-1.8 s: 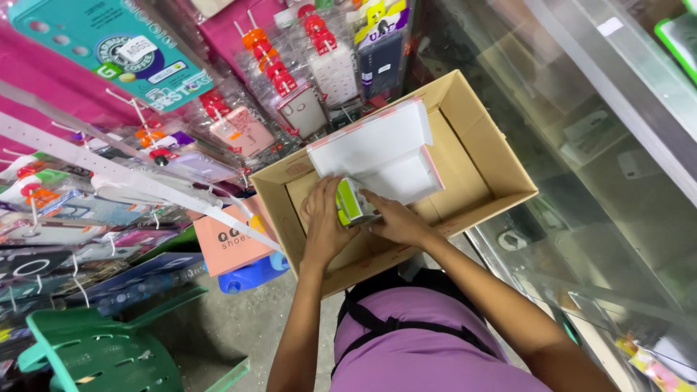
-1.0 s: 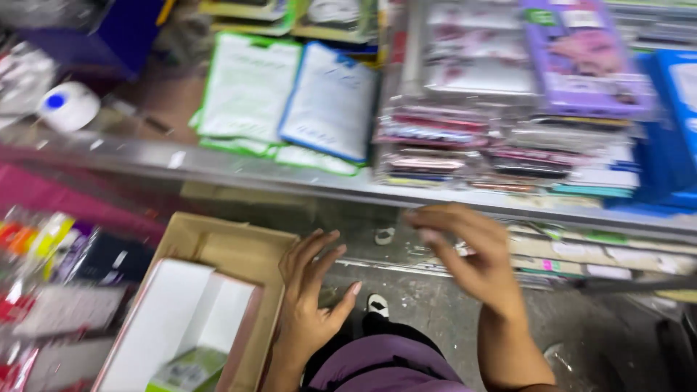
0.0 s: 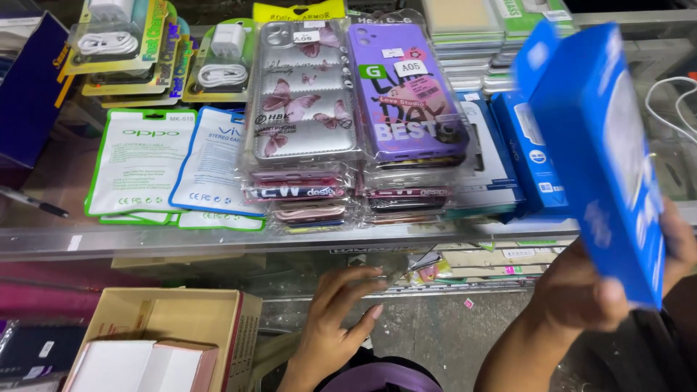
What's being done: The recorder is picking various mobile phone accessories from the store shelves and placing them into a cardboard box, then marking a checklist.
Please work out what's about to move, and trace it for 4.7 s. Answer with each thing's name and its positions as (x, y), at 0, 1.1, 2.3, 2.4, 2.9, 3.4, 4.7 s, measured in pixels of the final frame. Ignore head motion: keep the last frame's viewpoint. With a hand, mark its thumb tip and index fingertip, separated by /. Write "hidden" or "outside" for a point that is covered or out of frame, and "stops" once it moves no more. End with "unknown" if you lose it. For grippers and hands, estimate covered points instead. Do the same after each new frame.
blue Vivo earphone box: (599, 163) outside outside outside outside outside outside
blue Vivo earphone box: (531, 150) hidden hidden hidden hidden hidden (492, 280)
left hand: (380, 310)/(379, 290) outside outside outside outside (265, 338)/(236, 301) (415, 328)/(411, 275)
right hand: (605, 266)/(663, 216) outside outside outside outside (260, 318)/(248, 309) (569, 310)/(558, 248)

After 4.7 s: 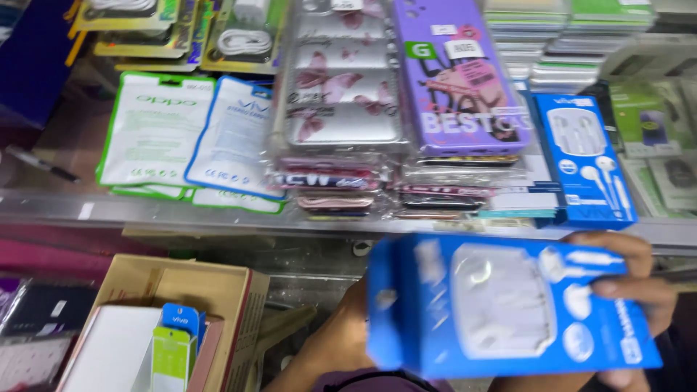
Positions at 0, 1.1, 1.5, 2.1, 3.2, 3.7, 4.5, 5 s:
lime green accessory box: (172, 359) (172, 359) (174, 391) outside outside outside outside outside
blue Vivo earphone box: (182, 324) (125, 360) (185, 329) outside outside outside outside outside
blue Vivo earphone box: (512, 305) (230, 315) (218, 292) outside outside outside outside outside
left hand: (417, 339)/(418, 282) (219, 360)/(159, 324) (222, 329)/(188, 303) outside outside outside (266, 337)/(260, 314) (374, 314)/(376, 302)
right hand: (601, 352)/(594, 276) (233, 312)/(230, 287) (215, 294)/(214, 271) outside outside outside (342, 305)/(331, 283) (547, 223)/(598, 191)

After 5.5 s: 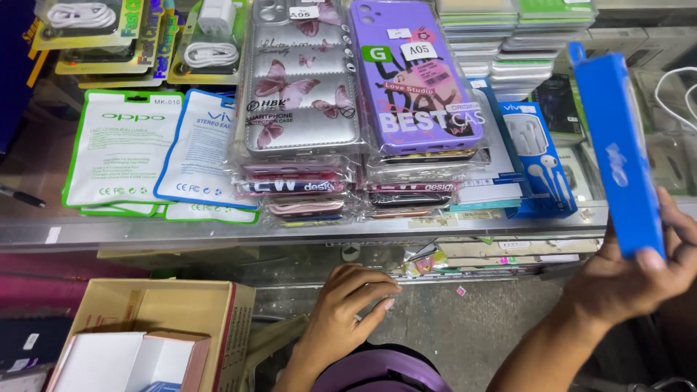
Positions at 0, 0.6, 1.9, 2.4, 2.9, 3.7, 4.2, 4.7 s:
blue Vivo earphone box: (621, 155) (256, 345) outside outside outside stops
blue Vivo earphone box: (536, 158) (536, 158) (536, 158) (536, 158) (536, 158) (536, 158) (562, 154) (403, 328)
left hand: (391, 303)/(394, 291) outside/(137, 329) outside outside (208, 358)/(145, 345) (383, 286)/(386, 270) (380, 285)/(383, 271) outside/(276, 272)
right hand: (634, 242)/(657, 206) (379, 332)/(350, 292) outside/(168, 389) (170, 391)/(176, 379) (226, 336)/(216, 326) (503, 213)/(546, 179) (577, 225)/(601, 199) (518, 334)/(479, 287)

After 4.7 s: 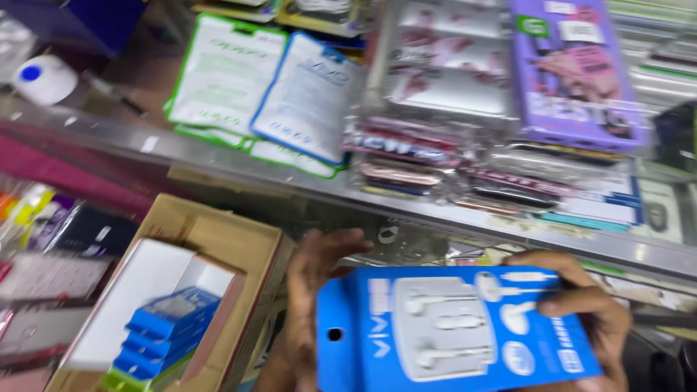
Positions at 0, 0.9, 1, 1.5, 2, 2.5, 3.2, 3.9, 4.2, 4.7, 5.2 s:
blue Vivo earphone box: (147, 364) (147, 364) (147, 364) (147, 364) (147, 364) (139, 371) (130, 376) (120, 382) stops
blue Vivo earphone box: (156, 347) (156, 347) (156, 347) (156, 347) (156, 347) (148, 357) (154, 344) (127, 362) stops
blue Vivo earphone box: (174, 321) (174, 321) (174, 321) (174, 321) (174, 321) (162, 336) (166, 325) (150, 335) (140, 344) stops
blue Vivo earphone box: (457, 329) (158, 334) (171, 334) (189, 322) (190, 316) (183, 313) (194, 305) (196, 308) (173, 315) (164, 327) (164, 327)
blue and white screen protector pack: (604, 191) (604, 191) (604, 191) (604, 191) (604, 191) (604, 191) (604, 191) (604, 191) (604, 191) (604, 191) (664, 148)
left hand: (334, 366)/(327, 237) (166, 349)/(101, 326) (178, 346)/(120, 321) (195, 340)/(146, 312) outside/(92, 390) (167, 383)/(103, 370) (185, 344)/(127, 317) (200, 323)/(170, 302) (217, 306)/(198, 285) (349, 288)/(351, 269) (365, 281)/(367, 264)
right hand: (584, 370)/(543, 307) (200, 320)/(165, 307) (204, 316)/(174, 306) (192, 308)/(190, 304) (168, 326)/(172, 299) (168, 332)/(170, 298) (174, 334)/(188, 293) (206, 304)/(191, 289) (322, 309)/(304, 286) (625, 190)/(648, 174) (666, 220)/(679, 213)

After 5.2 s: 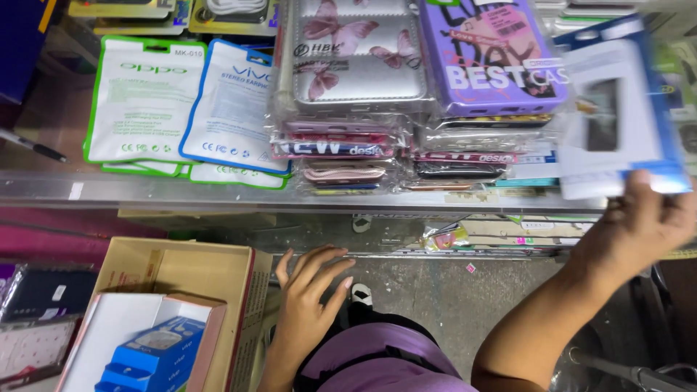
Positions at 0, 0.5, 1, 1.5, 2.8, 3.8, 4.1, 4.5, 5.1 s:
blue and white screen protector pack: (619, 109) (499, 257) (193, 373) (160, 351) (158, 348) (165, 347) stops
blue and white screen protector pack: (536, 158) (536, 158) (536, 158) (536, 158) (536, 158) (536, 158) (588, 137) (523, 305) (143, 391)
left hand: (350, 281)/(350, 265) (314, 355)/(275, 286) outside (181, 360)/(96, 350) (193, 349)/(109, 350) (404, 298)/(406, 272) (407, 290)/(410, 265) (360, 372)/(342, 235) outside/(38, 384)
right hand: (629, 178)/(640, 170) (563, 247)/(545, 218) (235, 299)/(216, 282) (157, 333)/(154, 326) (208, 322)/(200, 312) (495, 187)/(533, 159) (585, 221)/(604, 186) (567, 321)/(580, 294) (251, 375)/(217, 335)

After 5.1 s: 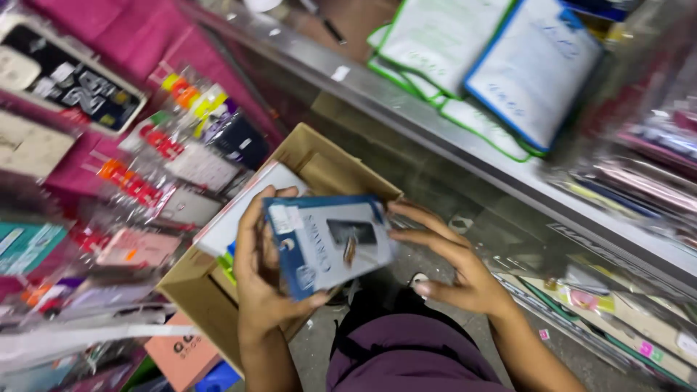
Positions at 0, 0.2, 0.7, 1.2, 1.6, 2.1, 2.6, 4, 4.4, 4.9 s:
blue and white screen protector pack: (330, 242) (293, 216) (289, 217) (291, 219) (293, 218) (296, 217) hidden (403, 233) (403, 233) hidden
yellow screen protector pack: hidden hidden hidden hidden hidden hidden hidden outside outside (391, 248)
left hand: (327, 295)/(273, 188) (320, 247)/(267, 178) (310, 243)/(270, 200) (311, 245)/(272, 205) (310, 249)/(270, 205) (309, 245)/(274, 208) (362, 223)/(339, 179) (666, 340)/(696, 329) (624, 339)/(648, 263) (350, 281)/(319, 164)
right hand: (415, 286)/(391, 236) (339, 236)/(322, 208) (301, 222)/(293, 212) (298, 221)/(297, 217) (293, 225)/(296, 219) (296, 225)/(297, 221) (383, 236)/(374, 220) outside outside (466, 311)/(429, 257)

